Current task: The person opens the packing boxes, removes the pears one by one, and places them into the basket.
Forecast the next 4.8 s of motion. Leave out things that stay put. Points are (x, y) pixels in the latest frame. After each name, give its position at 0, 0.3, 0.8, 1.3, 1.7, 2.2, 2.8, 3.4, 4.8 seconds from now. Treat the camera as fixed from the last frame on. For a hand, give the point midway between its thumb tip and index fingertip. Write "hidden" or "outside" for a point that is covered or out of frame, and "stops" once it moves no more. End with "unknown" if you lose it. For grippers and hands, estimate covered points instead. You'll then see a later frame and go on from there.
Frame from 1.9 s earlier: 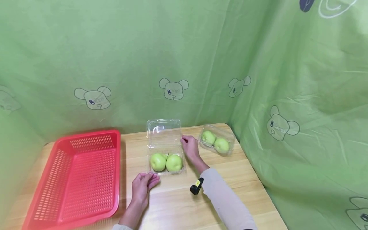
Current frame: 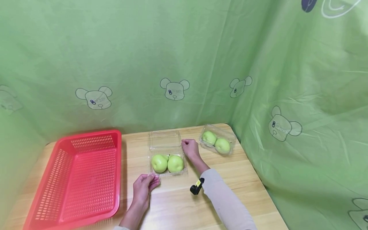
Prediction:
left hand: (163, 174) (163, 174) (163, 173) (163, 174) (163, 174) (164, 174) (163, 173) (163, 164) (172, 159)
right hand: (191, 142) (192, 141) (192, 145) (192, 150) (193, 152) (194, 155) (194, 159) stops

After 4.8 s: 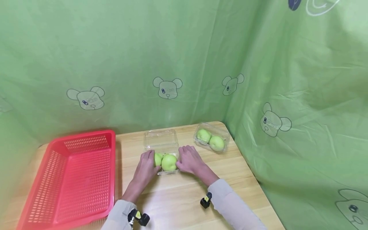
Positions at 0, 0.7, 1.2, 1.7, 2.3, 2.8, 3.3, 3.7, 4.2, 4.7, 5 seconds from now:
green pear: (156, 160) (156, 159) (155, 157) (154, 154) (150, 149) (142, 143) (133, 140) (125, 138) (114, 138) (105, 142) (100, 144)
left hand: (166, 157) (166, 157) (165, 155) (164, 153) (160, 147) (152, 142) (143, 139) (135, 137) (125, 137) (115, 141) (111, 144)

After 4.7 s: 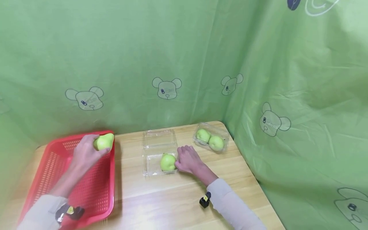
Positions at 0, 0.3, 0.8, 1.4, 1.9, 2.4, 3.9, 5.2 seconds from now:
green pear: (104, 142) (99, 145) (88, 148) (80, 156) (73, 160) (74, 160) hidden (70, 164)
left hand: (114, 142) (110, 145) (99, 150) (90, 160) (84, 164) (84, 165) (98, 144) (131, 133)

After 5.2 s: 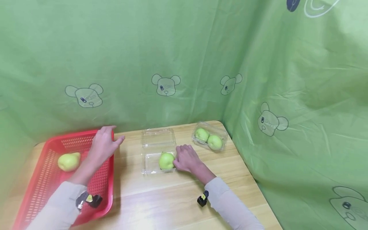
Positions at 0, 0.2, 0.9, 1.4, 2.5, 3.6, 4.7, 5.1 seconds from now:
green pear: (167, 161) (167, 161) (167, 161) (167, 161) (168, 160) (165, 159) (152, 147) (143, 143)
left hand: (130, 132) (138, 132) (161, 141) (171, 147) (179, 158) (176, 155) (163, 144) (152, 139)

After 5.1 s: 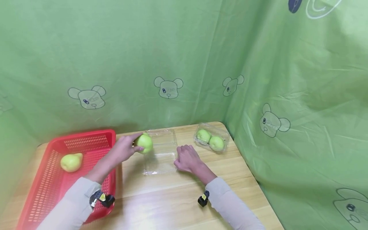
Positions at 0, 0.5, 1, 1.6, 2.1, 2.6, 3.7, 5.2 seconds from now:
green pear: (144, 144) (133, 141) (123, 141) (112, 142) (102, 142) (93, 148) (99, 156) hidden
left hand: (153, 140) (141, 138) (132, 138) (121, 139) (111, 140) (104, 146) (109, 153) (124, 145)

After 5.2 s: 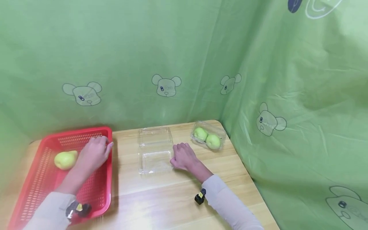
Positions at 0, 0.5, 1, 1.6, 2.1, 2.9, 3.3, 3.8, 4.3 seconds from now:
clear plastic clamshell box: (156, 148) (156, 148) (156, 148) (156, 148) (152, 148) (142, 148) stops
left hand: (120, 143) (138, 148) (146, 152) (148, 156) (143, 158) (134, 158) (135, 157) (140, 153) (157, 150)
right hand: (185, 154) (184, 154) (184, 154) (184, 155) (180, 155) (171, 154) (170, 153) (169, 151) (177, 148)

